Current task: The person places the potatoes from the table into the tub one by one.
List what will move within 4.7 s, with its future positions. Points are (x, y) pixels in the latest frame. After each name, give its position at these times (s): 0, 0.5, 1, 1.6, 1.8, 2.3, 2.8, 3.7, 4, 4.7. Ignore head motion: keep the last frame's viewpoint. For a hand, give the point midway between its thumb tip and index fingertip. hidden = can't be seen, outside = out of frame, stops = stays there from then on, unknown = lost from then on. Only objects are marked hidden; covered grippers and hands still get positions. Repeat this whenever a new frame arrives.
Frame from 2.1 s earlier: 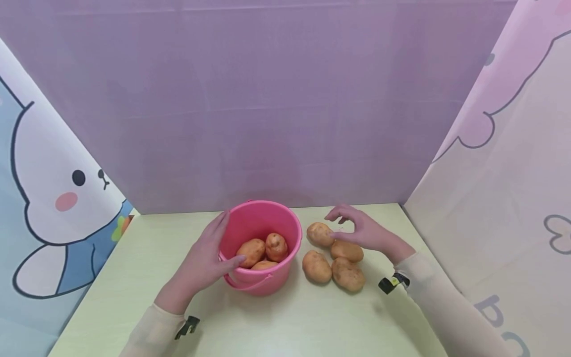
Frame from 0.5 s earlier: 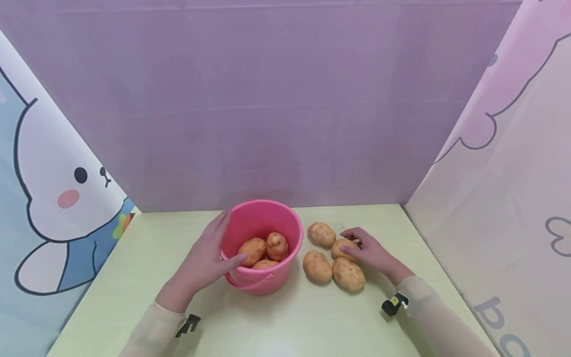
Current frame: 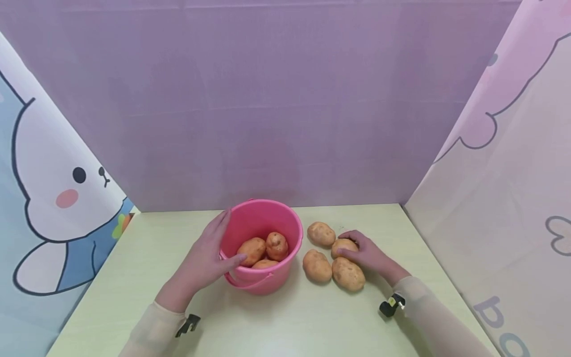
smooth oval potato: (346, 250) (346, 250) (346, 249) (348, 245) (348, 242) (346, 233) (342, 226) (328, 208) (321, 206) (301, 208)
right hand: (337, 245) (335, 246) (335, 246) (337, 242) (337, 240) (335, 232) (331, 225) (316, 210) (309, 209) (288, 211)

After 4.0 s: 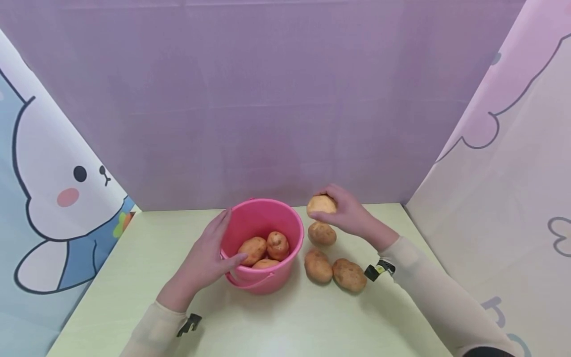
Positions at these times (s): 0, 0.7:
smooth oval potato: (322, 206) (302, 208)
right hand: (310, 208) (289, 211)

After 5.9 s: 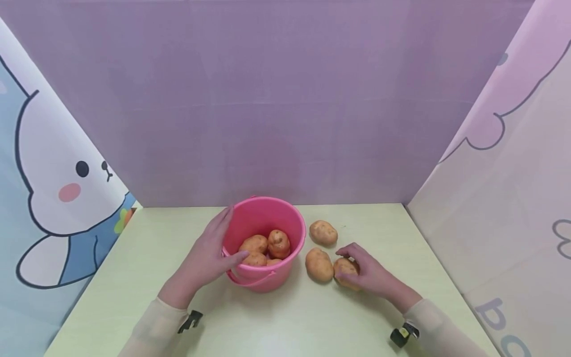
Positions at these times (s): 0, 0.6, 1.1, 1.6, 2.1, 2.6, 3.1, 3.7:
large speckled potato: (349, 274) (349, 272) (349, 272) (348, 271) (349, 264) (350, 239) (337, 222) (314, 212)
right hand: (335, 266) (333, 271) (335, 271) (335, 270) (337, 262) (336, 239) (324, 224) (301, 216)

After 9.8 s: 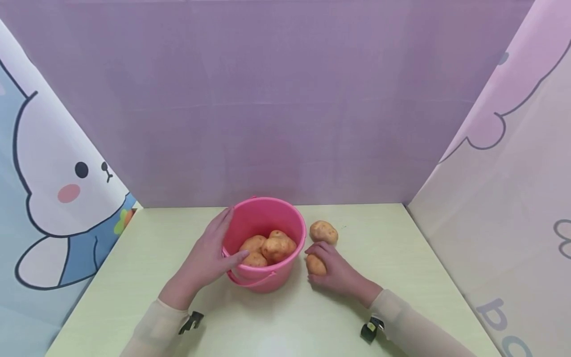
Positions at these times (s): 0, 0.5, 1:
right hand: (305, 268) (306, 265) (308, 256)

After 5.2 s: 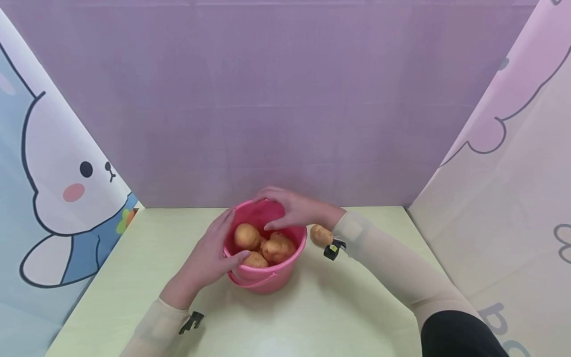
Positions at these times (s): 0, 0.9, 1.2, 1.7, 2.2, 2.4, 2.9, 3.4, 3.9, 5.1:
small spotted potato: (323, 236) (323, 236) (323, 236) (323, 236) (323, 236) (323, 234) (323, 233) (321, 233) (321, 232) (323, 217)
right hand: (257, 216) (283, 210) (297, 208) (314, 211) (318, 220) (316, 223) (313, 225) (311, 229) (311, 229) (312, 216)

